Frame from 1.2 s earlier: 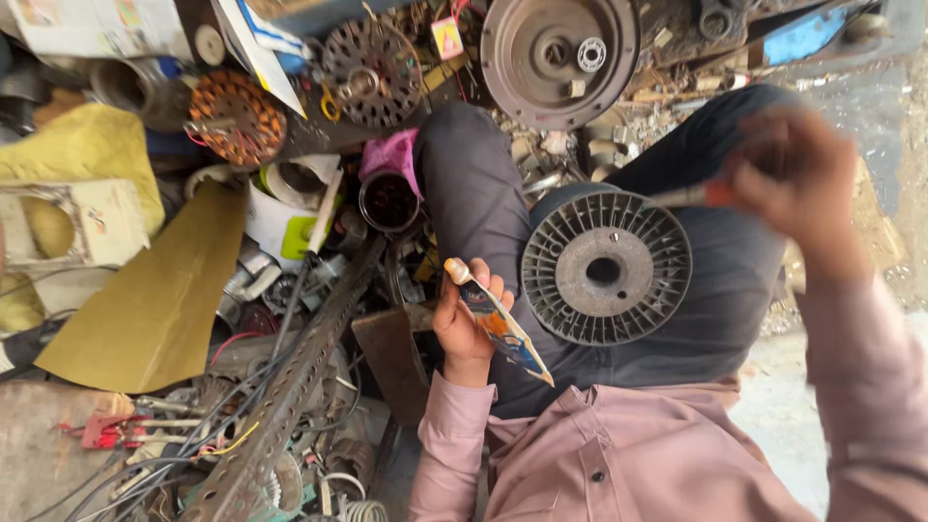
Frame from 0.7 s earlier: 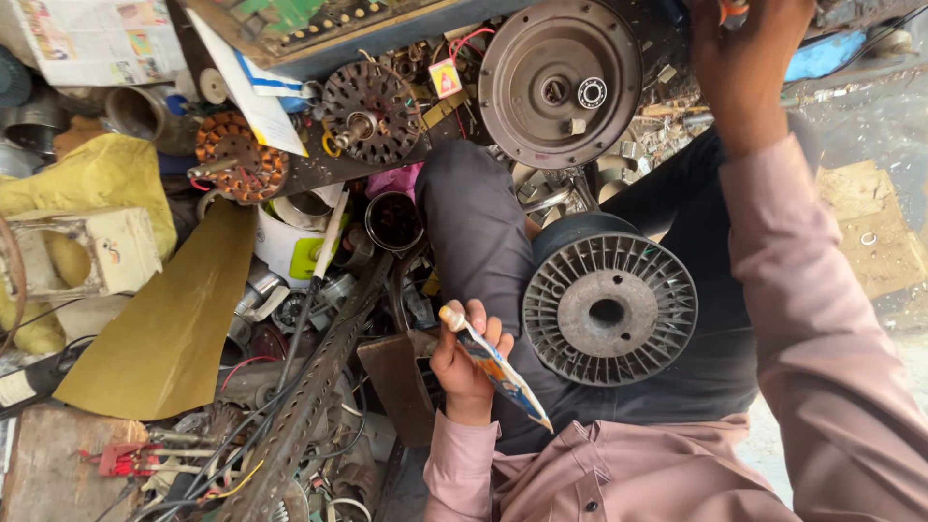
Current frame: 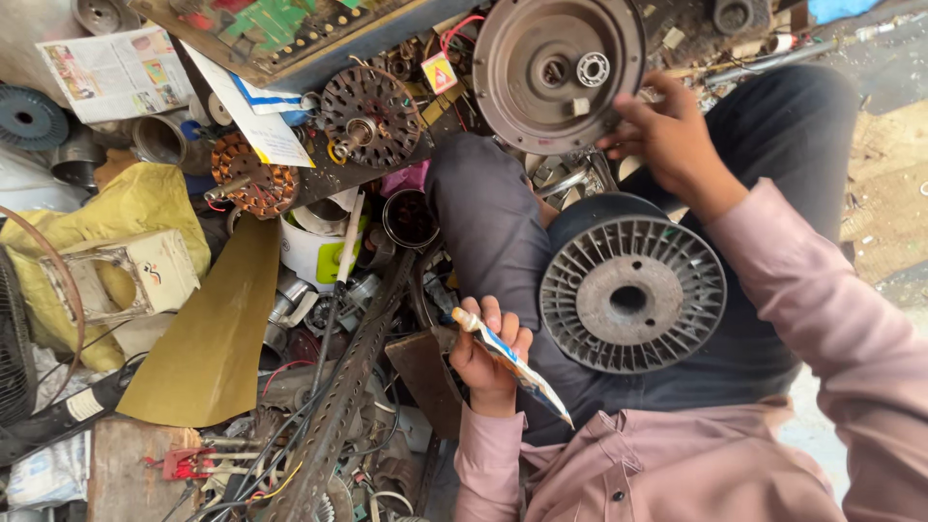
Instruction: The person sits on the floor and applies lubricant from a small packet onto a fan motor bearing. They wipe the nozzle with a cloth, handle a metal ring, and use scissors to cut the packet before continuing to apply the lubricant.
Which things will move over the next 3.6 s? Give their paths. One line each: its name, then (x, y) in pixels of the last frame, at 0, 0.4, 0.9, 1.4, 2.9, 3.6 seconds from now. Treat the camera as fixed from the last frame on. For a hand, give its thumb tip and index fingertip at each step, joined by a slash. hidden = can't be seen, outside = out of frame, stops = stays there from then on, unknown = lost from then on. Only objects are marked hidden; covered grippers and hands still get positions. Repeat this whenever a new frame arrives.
blue and orange lubricant packet: (510, 364) (511, 384) (520, 396) (556, 373) (605, 409) (588, 382)
round metal motor end cover: (558, 70) (647, 118) (625, 299) (602, 327) stops
small ball bearing: (593, 70) (688, 95) (657, 282) (638, 315) stops
small metal ring bushing: (580, 106) (681, 120) (674, 297) hidden hidden hidden
small yellow nozzle cap: (458, 313) (456, 337) (463, 347) (529, 315) (620, 368) (641, 275)
left hand: (461, 327)/(474, 327) (454, 353)/(470, 344) (461, 369)/(473, 354) (511, 344)/(519, 329) (619, 391)/(595, 361) (582, 361)/(558, 338)
right hand: (622, 96)/(627, 86) (717, 152)/(704, 127) (702, 298)/(683, 283) (649, 322)/(643, 288) (630, 381)/(620, 371) (656, 319)/(642, 273)

